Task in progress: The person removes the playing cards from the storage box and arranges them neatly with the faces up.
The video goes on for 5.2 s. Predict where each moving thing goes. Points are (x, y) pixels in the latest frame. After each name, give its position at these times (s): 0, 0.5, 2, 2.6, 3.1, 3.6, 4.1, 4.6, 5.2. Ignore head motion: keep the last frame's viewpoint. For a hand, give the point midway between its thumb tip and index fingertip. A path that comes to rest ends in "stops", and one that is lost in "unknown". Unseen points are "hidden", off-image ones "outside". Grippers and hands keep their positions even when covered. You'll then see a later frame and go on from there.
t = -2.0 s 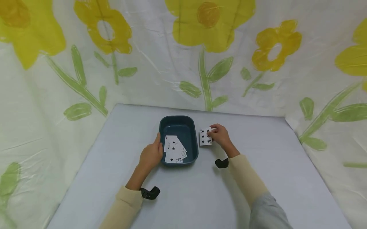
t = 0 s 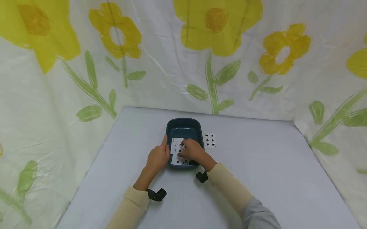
two of spades card: (179, 156) (180, 156) (186, 139) (221, 133) (226, 140) (226, 141) stops
right hand: (177, 150) (177, 154) (185, 138) (219, 132) (226, 138) (227, 142) (227, 141) (222, 135) (193, 136)

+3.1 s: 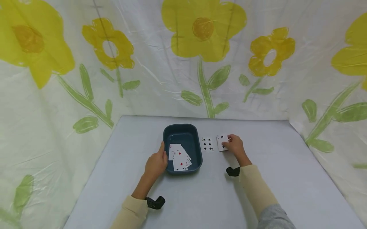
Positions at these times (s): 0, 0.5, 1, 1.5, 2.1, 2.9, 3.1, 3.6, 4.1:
two of diamonds card: (181, 159) (181, 159) (181, 159) (181, 159) (181, 159) (174, 160) (173, 160) (174, 159) (175, 156)
right hand: (223, 141) (224, 145) (224, 144) (218, 138) (189, 141) (179, 148) (178, 148) (173, 158) (176, 156)

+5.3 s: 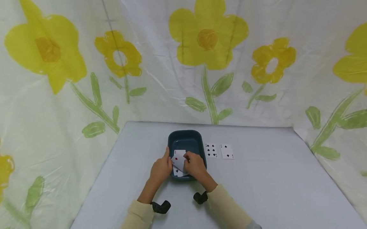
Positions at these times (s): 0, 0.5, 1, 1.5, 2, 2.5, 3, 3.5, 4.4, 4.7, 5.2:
two of diamonds card: (179, 162) (189, 154) (210, 148) (239, 150) (247, 151) stops
right hand: (182, 160) (191, 152) (212, 148) (242, 151) (251, 154) (250, 156) (250, 155) (231, 147) (183, 155) (181, 153) (174, 156)

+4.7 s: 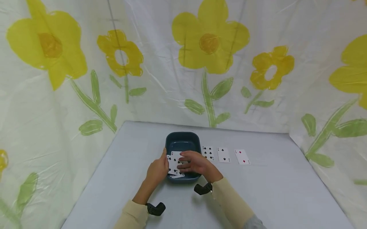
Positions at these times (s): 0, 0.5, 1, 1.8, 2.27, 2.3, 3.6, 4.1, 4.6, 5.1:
four of spades card: (173, 165) (172, 166) (171, 164) (175, 160) (196, 154) (197, 154) (262, 159) (262, 159) (260, 158) (259, 158)
right hand: (178, 155) (171, 158) (172, 159) (178, 157) (199, 152) (200, 152) (266, 159) (267, 159) (266, 158) (263, 158)

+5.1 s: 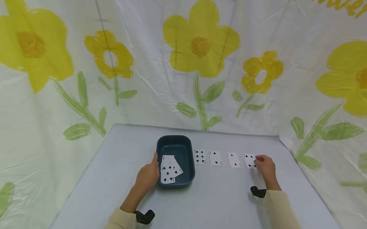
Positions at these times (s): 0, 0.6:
right hand: (254, 160) (219, 150)

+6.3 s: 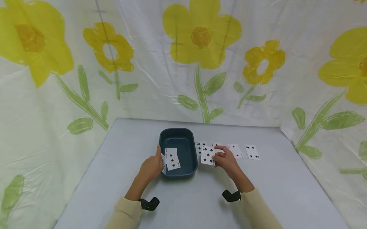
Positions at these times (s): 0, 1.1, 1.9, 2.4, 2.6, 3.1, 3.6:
five of spades card: (208, 156) (204, 167) stops
joker card: (163, 163) (164, 163) (162, 163) (165, 162) (165, 161) (166, 160) (169, 157)
right hand: (211, 153) (205, 165) (205, 167) (205, 160) (199, 153) (171, 159) (169, 157)

